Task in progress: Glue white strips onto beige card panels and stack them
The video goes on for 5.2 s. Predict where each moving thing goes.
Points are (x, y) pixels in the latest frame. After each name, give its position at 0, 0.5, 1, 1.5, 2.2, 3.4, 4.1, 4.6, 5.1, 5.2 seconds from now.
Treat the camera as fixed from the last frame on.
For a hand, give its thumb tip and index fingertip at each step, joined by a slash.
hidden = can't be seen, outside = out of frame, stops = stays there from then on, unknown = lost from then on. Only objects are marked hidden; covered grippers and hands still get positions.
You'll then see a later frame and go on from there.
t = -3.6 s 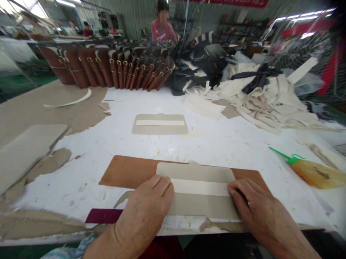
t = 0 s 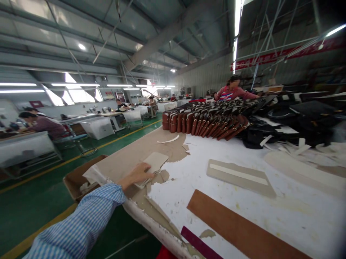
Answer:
beige card panel: (151, 167) (141, 148) (217, 204) outside outside (273, 256) stops
left hand: (154, 172)/(153, 167) (143, 158)/(139, 154) (200, 194)/(194, 181) outside outside outside outside outside outside outside

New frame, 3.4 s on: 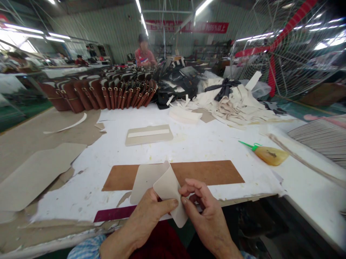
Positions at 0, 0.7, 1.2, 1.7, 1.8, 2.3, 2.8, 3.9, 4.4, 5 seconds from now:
beige card panel: (162, 184) (162, 184) (162, 183) (162, 183) (163, 183) (162, 183) (163, 183) (159, 176) (162, 173) (162, 173)
left hand: (182, 201)/(182, 193) (185, 201)/(185, 200) (184, 202)/(183, 202) (183, 204)/(182, 202) (182, 204)/(181, 203) (182, 203)/(183, 202) (183, 201)/(180, 197) (183, 199)/(179, 203) stops
right hand: (184, 197)/(184, 183) (183, 196)/(177, 197) (187, 200)/(180, 195) (186, 196)/(186, 206) (185, 200)/(191, 212) (182, 195)/(180, 204) (186, 197)/(188, 208) (182, 197)/(173, 194) (184, 195)/(178, 206) (182, 197)/(175, 200)

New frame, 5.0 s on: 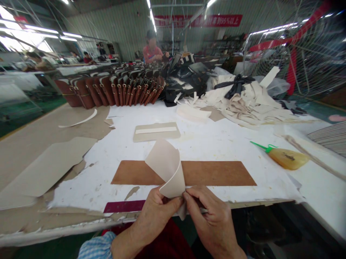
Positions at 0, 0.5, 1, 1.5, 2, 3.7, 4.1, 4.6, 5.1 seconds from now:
beige card panel: (170, 170) (169, 170) (171, 169) (191, 178) (186, 185) (183, 182) stops
glue bottle with green nozzle: (287, 158) (287, 158) (287, 158) (287, 158) (287, 158) hidden (267, 183) (262, 188) (258, 187)
left hand: (191, 200)/(187, 202) (186, 197)/(185, 199) (187, 195)/(185, 187) (172, 215)/(179, 208) (163, 209)/(170, 198) (193, 216)/(190, 199) (194, 217)/(190, 198) (193, 216)/(192, 197) (191, 212)/(192, 197)
right hand: (190, 195)/(183, 198) (196, 193)/(197, 202) (187, 217)/(188, 189) (212, 188)/(211, 189) (210, 188)/(212, 188) unknown

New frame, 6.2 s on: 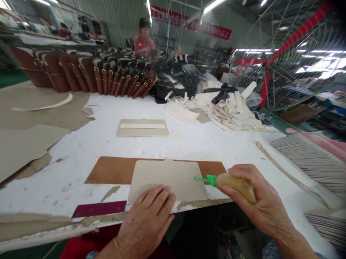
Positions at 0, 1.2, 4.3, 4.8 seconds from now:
glue bottle with green nozzle: (235, 186) (180, 180) (258, 163) (258, 163)
left hand: (174, 212)/(175, 197) (140, 204)/(144, 203) unknown
right hand: (225, 187)/(229, 176) (170, 179)/(172, 170) (188, 121)/(189, 118) (190, 117)/(192, 115)

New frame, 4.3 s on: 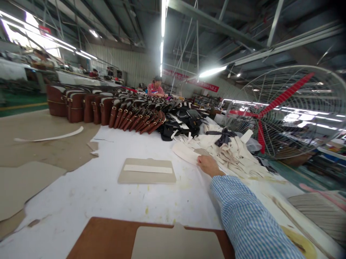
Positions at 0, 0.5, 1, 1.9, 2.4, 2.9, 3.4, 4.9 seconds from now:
white strip: (187, 153) (188, 156) (200, 186) outside outside stops
right hand: (196, 163)/(197, 160) (199, 161)/(200, 158) (220, 195)/(218, 191) outside outside outside outside outside

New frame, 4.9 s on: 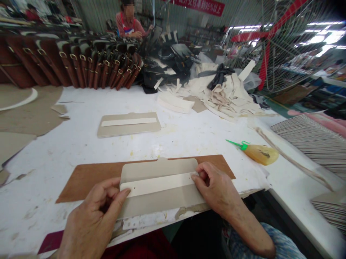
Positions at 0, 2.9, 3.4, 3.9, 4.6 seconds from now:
white strip: (159, 184) (162, 185) (168, 184) (167, 183) (163, 183)
left hand: (126, 189)/(120, 183) (124, 192)/(132, 182) (127, 192)/(132, 197) (141, 211)/(147, 193) (148, 210)/(142, 186)

